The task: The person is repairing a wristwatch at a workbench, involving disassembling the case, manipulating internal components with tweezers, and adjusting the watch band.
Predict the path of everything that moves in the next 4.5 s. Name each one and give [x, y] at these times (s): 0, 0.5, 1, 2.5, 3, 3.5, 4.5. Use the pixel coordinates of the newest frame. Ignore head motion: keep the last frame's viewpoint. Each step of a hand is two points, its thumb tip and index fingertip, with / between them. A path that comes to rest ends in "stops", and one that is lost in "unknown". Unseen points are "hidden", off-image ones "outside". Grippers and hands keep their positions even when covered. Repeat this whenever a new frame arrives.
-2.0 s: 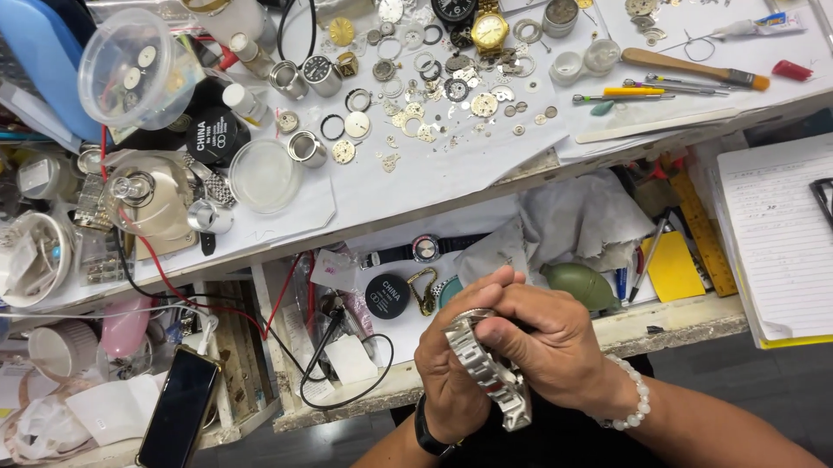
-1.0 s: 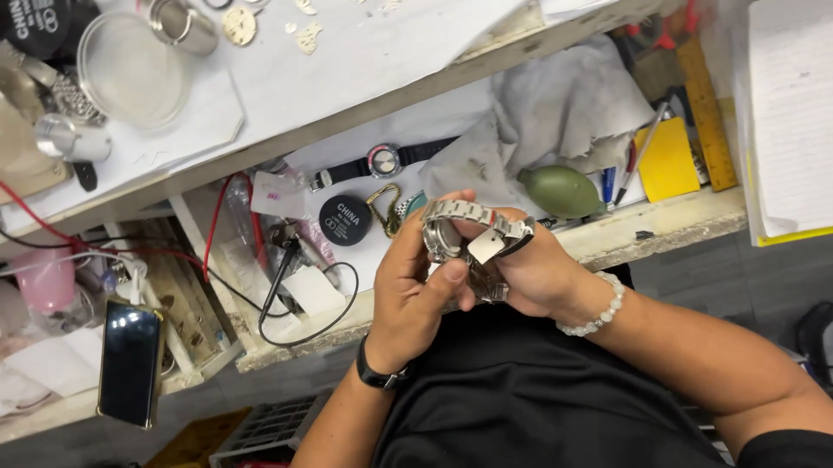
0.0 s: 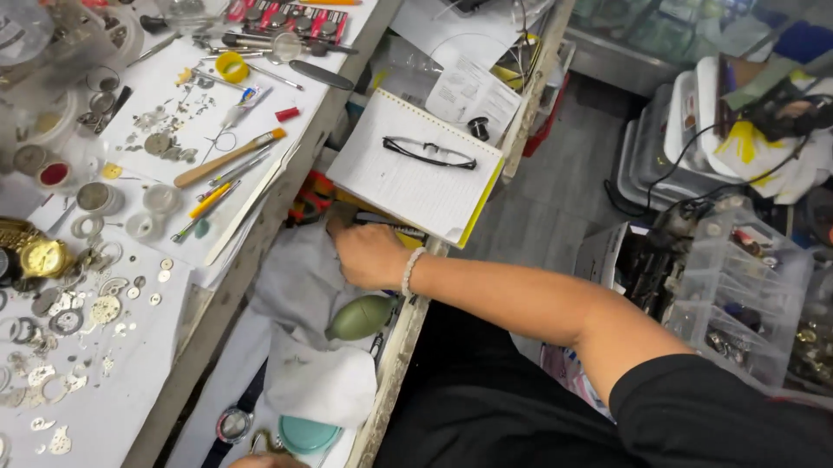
silver wristwatch with metal band: outside outside outside outside outside outside [272, 463]
red-handled pliers: hidden [322, 305] [308, 404] [241, 443] [270, 440] outside [305, 307]
right hand: [345, 258]/[348, 245] [338, 262]/[319, 247] [358, 365]/[344, 343] [298, 457]/[290, 453] [319, 451]/[324, 435] outside/[337, 437] [315, 400]/[275, 365]

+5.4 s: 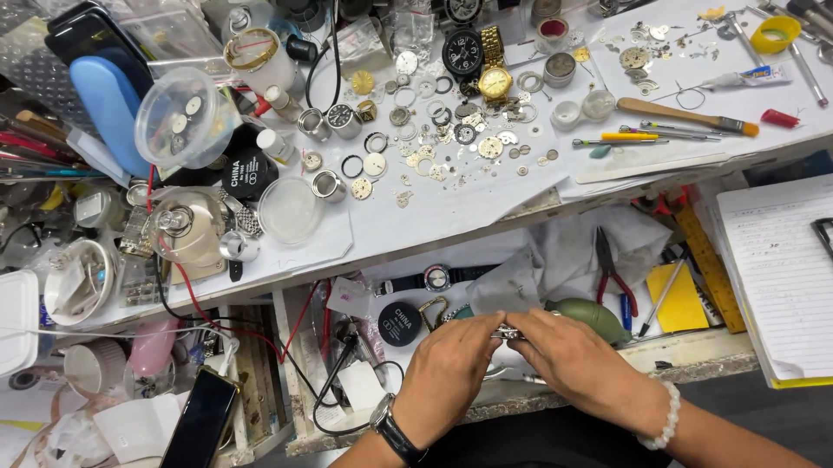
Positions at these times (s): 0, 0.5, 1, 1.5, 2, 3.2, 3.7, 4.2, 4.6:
silver wristwatch with metal band: [506, 334] [508, 338] [500, 323] [518, 330] [512, 337] [491, 296] [484, 292] stops
left hand: [497, 341]/[500, 318] [508, 345]/[501, 324] [508, 332]/[490, 314] [504, 327]/[506, 316] [500, 340]/[500, 323] [496, 325]/[480, 273] [489, 308]/[472, 267] stops
right hand: [514, 348]/[502, 318] [508, 342]/[517, 331] [495, 330]/[508, 317] [530, 336]/[516, 314] [521, 333]/[519, 330] [524, 299]/[517, 284] [505, 290]/[504, 273] [506, 286]/[513, 270] [507, 284]/[509, 258]

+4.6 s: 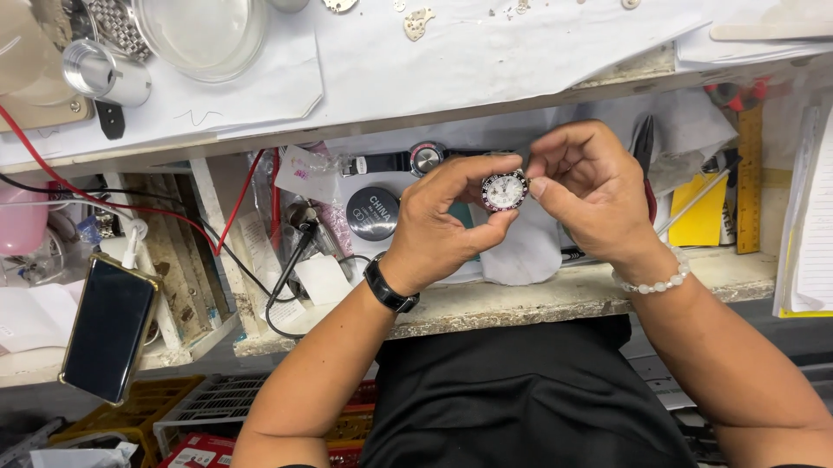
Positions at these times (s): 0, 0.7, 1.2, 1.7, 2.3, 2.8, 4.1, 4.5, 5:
right hand: [533, 181]/[543, 146] [534, 181]/[532, 146] [532, 183]/[534, 145] [530, 184]/[533, 145] [535, 175]/[527, 145] stops

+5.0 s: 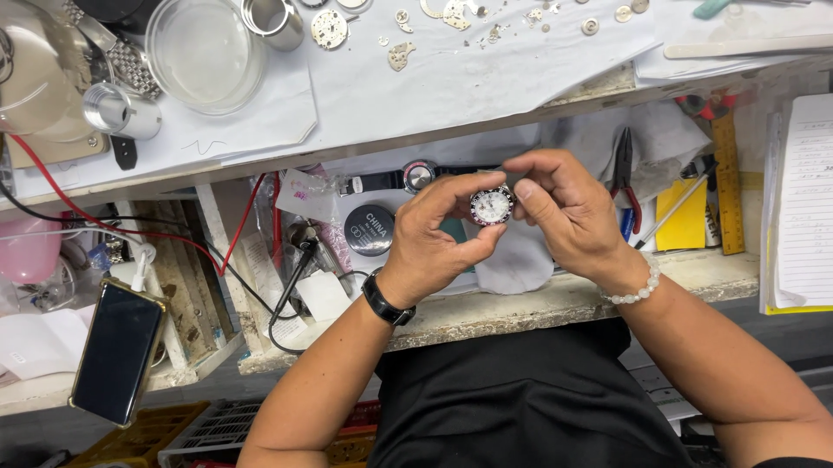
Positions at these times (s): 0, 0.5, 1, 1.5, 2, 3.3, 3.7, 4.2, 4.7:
right hand: [523, 185]/[510, 160] [518, 197]/[513, 159] [502, 209]/[503, 207] [506, 205]/[513, 220] [504, 205]/[512, 224] [509, 206]/[515, 220] [507, 205]/[512, 206] [502, 205]/[508, 218] [506, 205]/[513, 218]

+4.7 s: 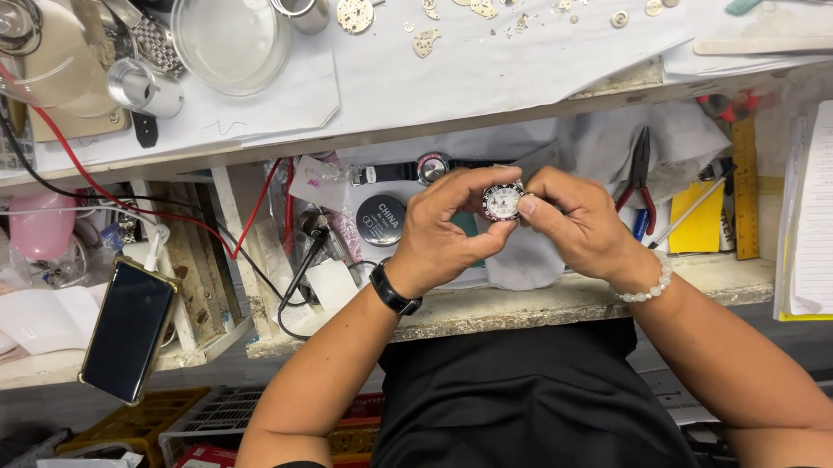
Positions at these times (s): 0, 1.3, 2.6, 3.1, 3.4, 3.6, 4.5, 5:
right hand: [521, 197]/[527, 211] [534, 192]/[521, 201] [531, 197]/[525, 202] [529, 196]/[519, 200] [528, 196]/[521, 195] [528, 195]/[525, 194] [540, 184]/[529, 213] [538, 191]/[534, 211]

